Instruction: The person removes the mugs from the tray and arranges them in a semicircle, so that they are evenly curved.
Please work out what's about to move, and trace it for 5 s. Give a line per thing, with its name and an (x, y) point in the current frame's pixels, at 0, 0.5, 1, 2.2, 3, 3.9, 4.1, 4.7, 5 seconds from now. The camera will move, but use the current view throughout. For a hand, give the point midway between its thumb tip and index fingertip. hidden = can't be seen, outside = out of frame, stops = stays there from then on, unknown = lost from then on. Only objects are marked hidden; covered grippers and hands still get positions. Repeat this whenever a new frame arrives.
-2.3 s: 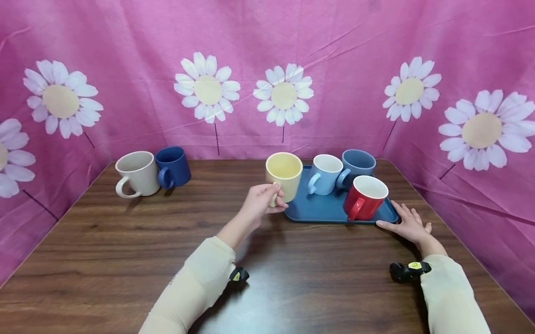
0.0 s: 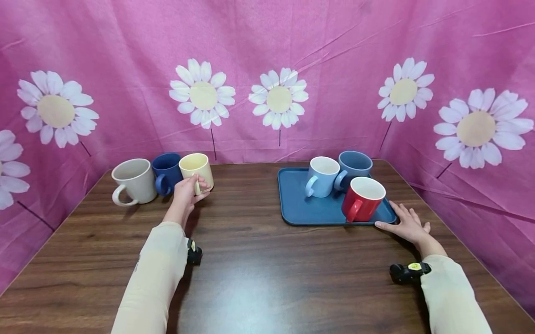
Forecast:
left hand: (203, 177) (203, 178) (203, 177) (203, 180) (199, 181) (203, 167) (226, 163) (283, 166) (308, 171)

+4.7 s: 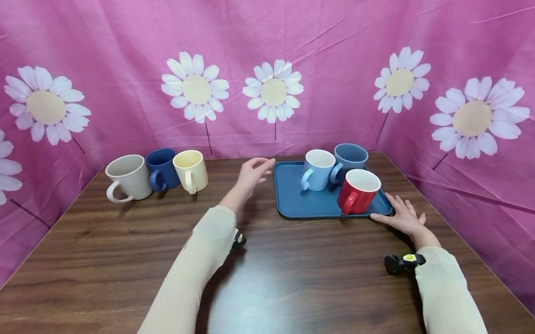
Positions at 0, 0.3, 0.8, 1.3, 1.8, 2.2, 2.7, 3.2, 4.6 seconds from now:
light blue mug with white interior: (318, 170) (318, 170) (317, 171) (315, 175) (315, 177) (300, 168) (262, 163) (222, 182) (87, 225)
left hand: (277, 161) (303, 165) (317, 176) (318, 183) (313, 186) (297, 179) (257, 176) (211, 198) (72, 248)

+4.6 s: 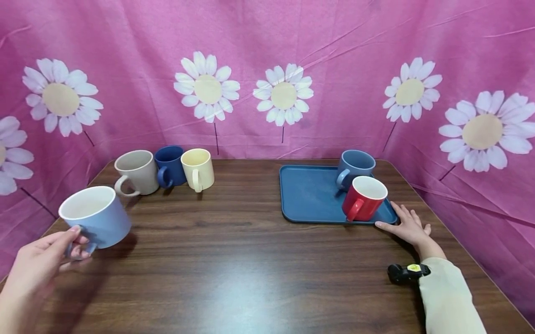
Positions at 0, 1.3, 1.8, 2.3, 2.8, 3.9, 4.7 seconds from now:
light blue mug with white interior: (96, 217) (91, 193) (97, 189) (102, 188) stops
left hand: (80, 239) (85, 203) (92, 199) (97, 197) (101, 197) (100, 198) (68, 188)

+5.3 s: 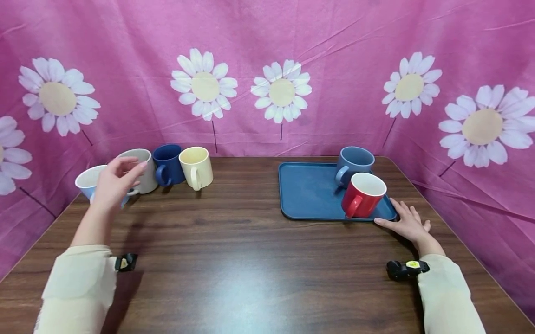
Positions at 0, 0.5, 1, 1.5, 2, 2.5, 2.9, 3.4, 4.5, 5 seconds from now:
red mug with white interior: (364, 195) (364, 195) (364, 195) (364, 195) (364, 195) (365, 195) (363, 194) (355, 184) (255, 160) (233, 162)
left hand: (140, 165) (217, 165) (287, 174) (343, 184) (365, 197) (371, 206) (368, 203) (355, 194) (259, 169) (242, 168)

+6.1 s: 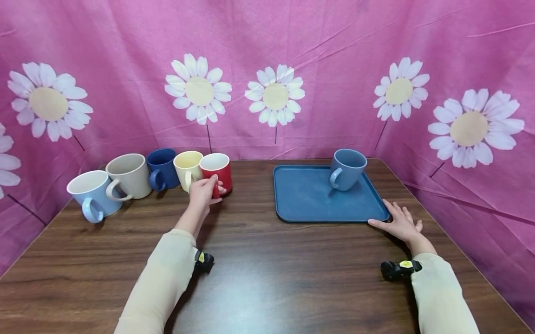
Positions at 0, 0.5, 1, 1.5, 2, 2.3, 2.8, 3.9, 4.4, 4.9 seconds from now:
left hand: (222, 179) (220, 184) (219, 186) (219, 186) (215, 184) (211, 183) (238, 174) (335, 168) (340, 171) (345, 181)

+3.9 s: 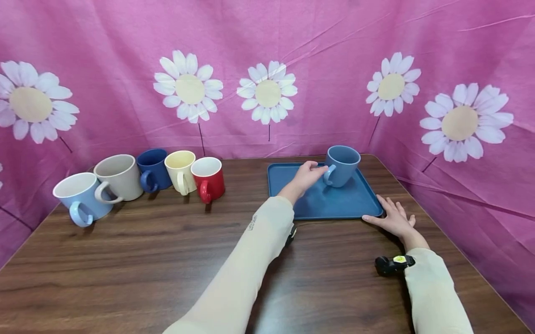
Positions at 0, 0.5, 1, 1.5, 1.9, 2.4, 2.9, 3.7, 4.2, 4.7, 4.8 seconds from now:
wide slate blue mug: (342, 166) (342, 166) (339, 168) (337, 175) (335, 178) (328, 182) (306, 177) (251, 192) (209, 212) (156, 237) (139, 243)
left hand: (329, 165) (333, 168) (339, 178) (337, 182) (335, 186) (322, 186) (297, 184) (233, 202) (186, 226) (126, 263) (107, 274)

